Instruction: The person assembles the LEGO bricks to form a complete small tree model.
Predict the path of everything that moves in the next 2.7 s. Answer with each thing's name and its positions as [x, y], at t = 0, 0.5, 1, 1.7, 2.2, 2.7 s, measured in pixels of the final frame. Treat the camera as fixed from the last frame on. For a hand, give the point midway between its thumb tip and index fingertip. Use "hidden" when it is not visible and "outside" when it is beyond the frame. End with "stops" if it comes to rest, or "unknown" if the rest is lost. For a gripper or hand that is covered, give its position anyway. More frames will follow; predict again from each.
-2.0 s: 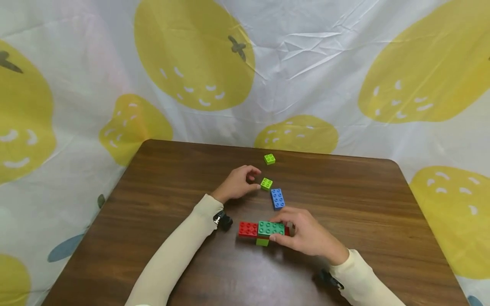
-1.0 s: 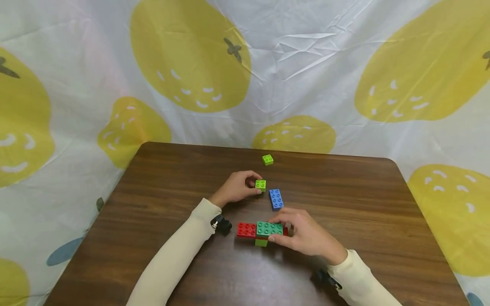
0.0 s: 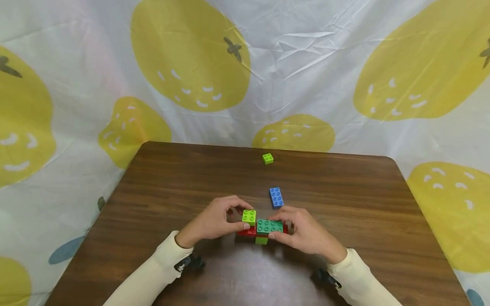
left hand: [253, 215] [256, 222] stops
right hand: [269, 226] [269, 226] [269, 226] [268, 226] [270, 223] [275, 197]

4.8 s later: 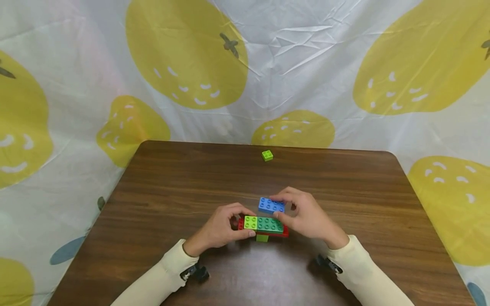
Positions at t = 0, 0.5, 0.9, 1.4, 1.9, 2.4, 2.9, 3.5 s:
blue rectangular brick: [272, 206] [264, 220] stops
right hand: [273, 205] [266, 216] [265, 218] [262, 220] [264, 222] [262, 221] [264, 216] [269, 179]

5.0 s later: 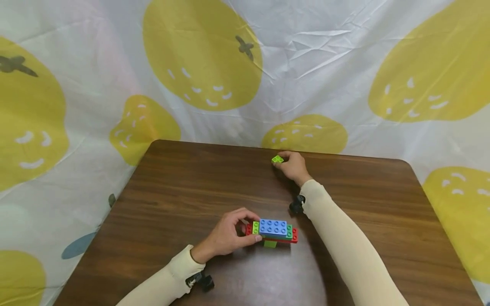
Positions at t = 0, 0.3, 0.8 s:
small lime green square brick: [277, 160] [274, 161] [273, 186]
right hand: [277, 158] [274, 160] [273, 184]

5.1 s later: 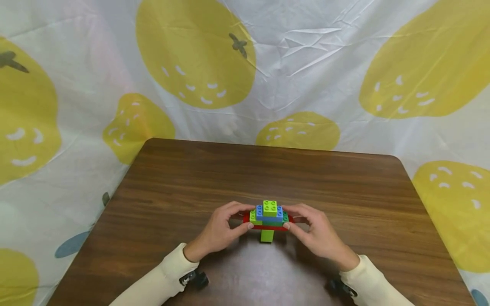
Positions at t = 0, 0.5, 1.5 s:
LEGO tree model with red and green bricks: [268, 221] [268, 213] [266, 197]
small lime green square brick: [254, 218] [256, 206] [256, 191]
blue rectangular brick: [269, 218] [269, 201] [266, 185]
small lime green square brick: [269, 208] [270, 192] [266, 179]
left hand: [257, 214] [257, 200] [258, 189]
right hand: [283, 214] [283, 202] [277, 189]

